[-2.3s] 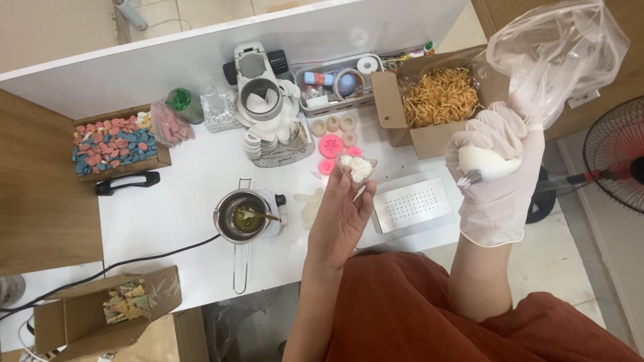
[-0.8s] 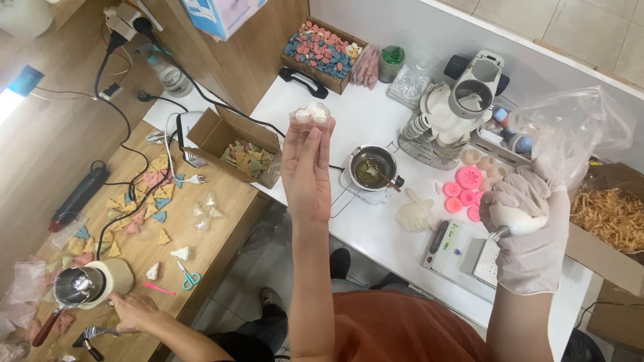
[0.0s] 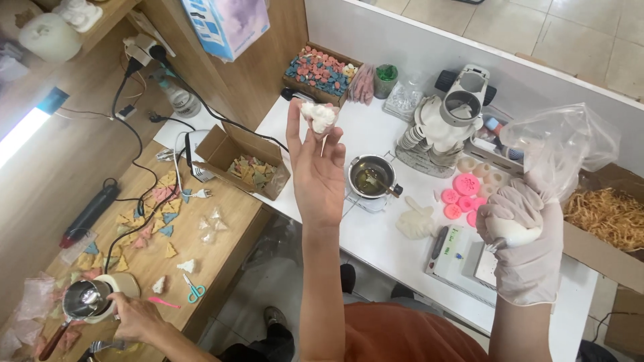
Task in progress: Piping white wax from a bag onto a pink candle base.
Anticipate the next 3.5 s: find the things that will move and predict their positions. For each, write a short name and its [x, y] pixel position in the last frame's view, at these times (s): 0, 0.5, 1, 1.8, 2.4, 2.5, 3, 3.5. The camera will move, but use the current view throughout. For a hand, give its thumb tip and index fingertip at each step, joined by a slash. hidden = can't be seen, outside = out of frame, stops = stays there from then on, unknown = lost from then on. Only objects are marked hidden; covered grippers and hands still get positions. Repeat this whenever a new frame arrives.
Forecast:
clear piping bag of white wax: [538, 181] [548, 201] [588, 214] outside outside outside stops
pink candle base topped with white wax: [320, 118] [358, 146] [399, 150] [500, 160] [553, 145] [555, 148] [560, 158] [560, 160]
left hand: [308, 135]/[294, 104] [340, 154]/[336, 119] [393, 167]/[379, 135] [508, 186]/[486, 144] [552, 165]/[537, 127] [554, 171]/[539, 130] [560, 181]/[545, 140] [559, 183]/[547, 141]
right hand: [535, 173]/[543, 208] [543, 195]/[549, 228] [585, 210]/[587, 242] [641, 255]/[632, 283] outside outside outside outside

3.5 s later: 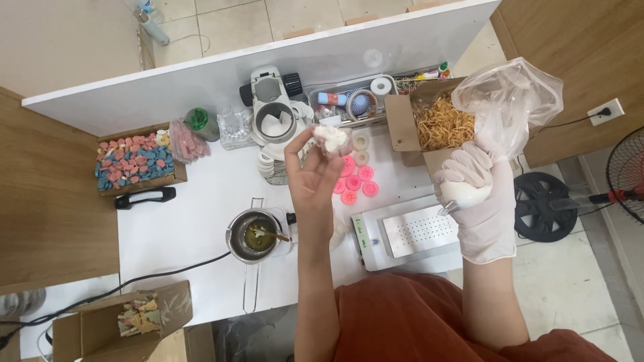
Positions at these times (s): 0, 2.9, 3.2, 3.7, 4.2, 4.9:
clear piping bag of white wax: [491, 143] hidden [294, 178] [321, 164] [366, 154] [414, 132]
pink candle base topped with white wax: [332, 140] [184, 277] [211, 265] [226, 250] [180, 247] [190, 213]
left hand: [345, 161]/[313, 130] outside outside outside [212, 256]/[153, 251] [225, 213]/[169, 241]

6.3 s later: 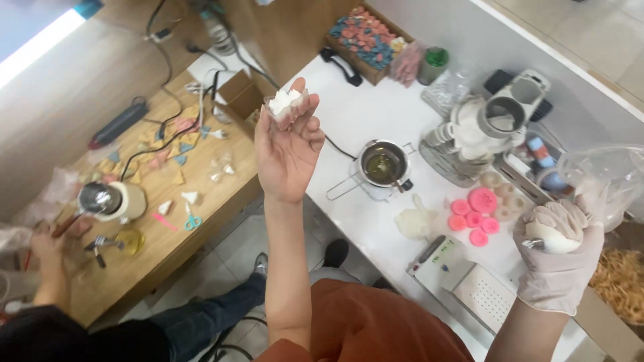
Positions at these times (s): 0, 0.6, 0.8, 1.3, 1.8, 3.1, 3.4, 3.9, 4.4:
clear piping bag of white wax: [584, 206] [478, 174] [472, 178] [419, 160] [395, 156] [463, 183] [501, 205] [507, 217] [476, 207]
pink candle base topped with white wax: [287, 106] [250, 168] [259, 181] [273, 196] [206, 186] hidden hidden hidden hidden
left hand: [264, 109]/[302, 90] [221, 154]/[265, 138] [227, 170]/[268, 154] [269, 216]/[258, 183] [165, 223]/[203, 214] [171, 232]/[162, 226] [237, 199]/[236, 196] [320, 210]/[320, 206] [282, 249]/[284, 235]
right hand: [585, 197]/[585, 235] [483, 165]/[493, 204] [478, 166]/[488, 207] [433, 156]/[448, 191] [411, 149]/[421, 183] [457, 179]/[458, 211] [493, 201]/[493, 232] [502, 212]/[503, 246] [480, 200]/[488, 231]

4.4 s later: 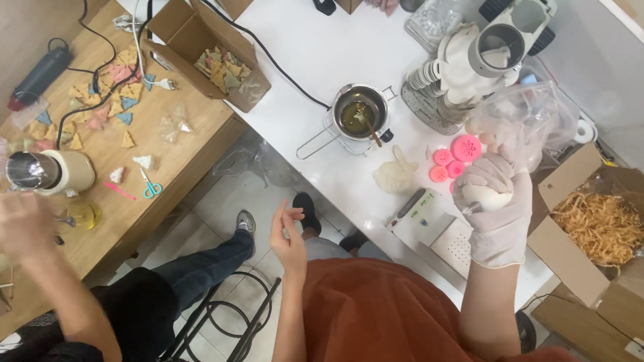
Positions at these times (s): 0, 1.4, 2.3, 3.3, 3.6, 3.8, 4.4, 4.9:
clear piping bag of white wax: [505, 156] [102, 142] [20, 148] hidden hidden hidden hidden hidden
thin brown stirring spoon: [371, 131] [371, 131] [371, 131] [371, 131] [371, 131] [371, 131] [342, 131] [340, 117]
left hand: [285, 216]/[286, 200] [5, 230]/[141, 230] [139, 197]/[150, 197] [413, 294]/[419, 292] [444, 302]/[442, 296] [418, 280]/[414, 276] [295, 173]/[297, 174] [273, 144]/[278, 141]
right hand: [506, 147]/[515, 182] [52, 162]/[58, 167] [84, 196]/[83, 171] [500, 200]/[495, 142] [520, 200]/[492, 159] [477, 175]/[461, 157] [337, 141]/[352, 132] [345, 118]/[343, 113]

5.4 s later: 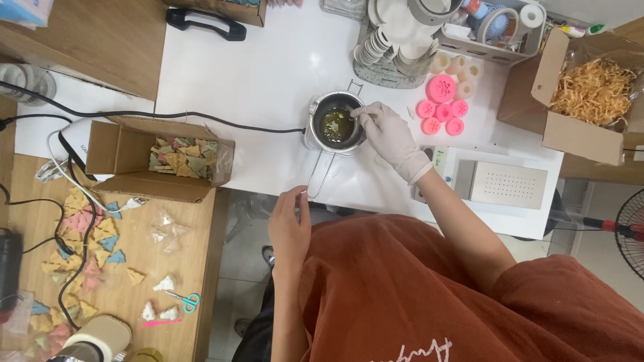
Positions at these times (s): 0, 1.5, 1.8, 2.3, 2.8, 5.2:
right hand: [365, 115]/[357, 115] [352, 124]/[344, 123] [357, 120]/[346, 118] [357, 125]/[349, 123] [359, 117]/[353, 116] [415, 125]/[418, 111]

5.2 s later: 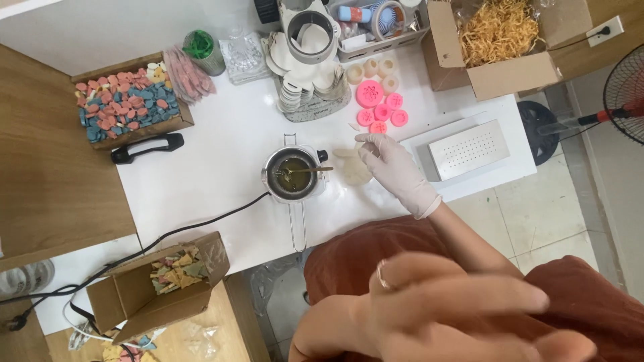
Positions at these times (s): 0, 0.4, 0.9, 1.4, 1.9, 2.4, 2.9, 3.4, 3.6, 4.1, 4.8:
white tissue: [353, 42] [353, 42] [353, 42] [353, 42] [391, 116] [446, 113] [443, 115] [442, 110] [448, 102] [447, 104] [449, 118]
left hand: outside [353, 201]/[357, 177] [370, 166]/[369, 171] [387, 159]/[387, 165] [443, 132]/[423, 112] [476, 134]/[474, 97] [474, 138]/[474, 101] [477, 132]/[478, 103] [476, 134]/[476, 104] [457, 130]/[462, 104] unknown
right hand: [362, 153]/[359, 139] [391, 152]/[390, 140] [406, 84]/[403, 77] [343, 33]/[341, 33] [410, 98]/[410, 100] [470, 107]/[458, 98] [471, 108]/[453, 109] [470, 109]/[455, 109] [478, 106]/[466, 105] [482, 101]/[465, 101] [489, 108]/[474, 107]

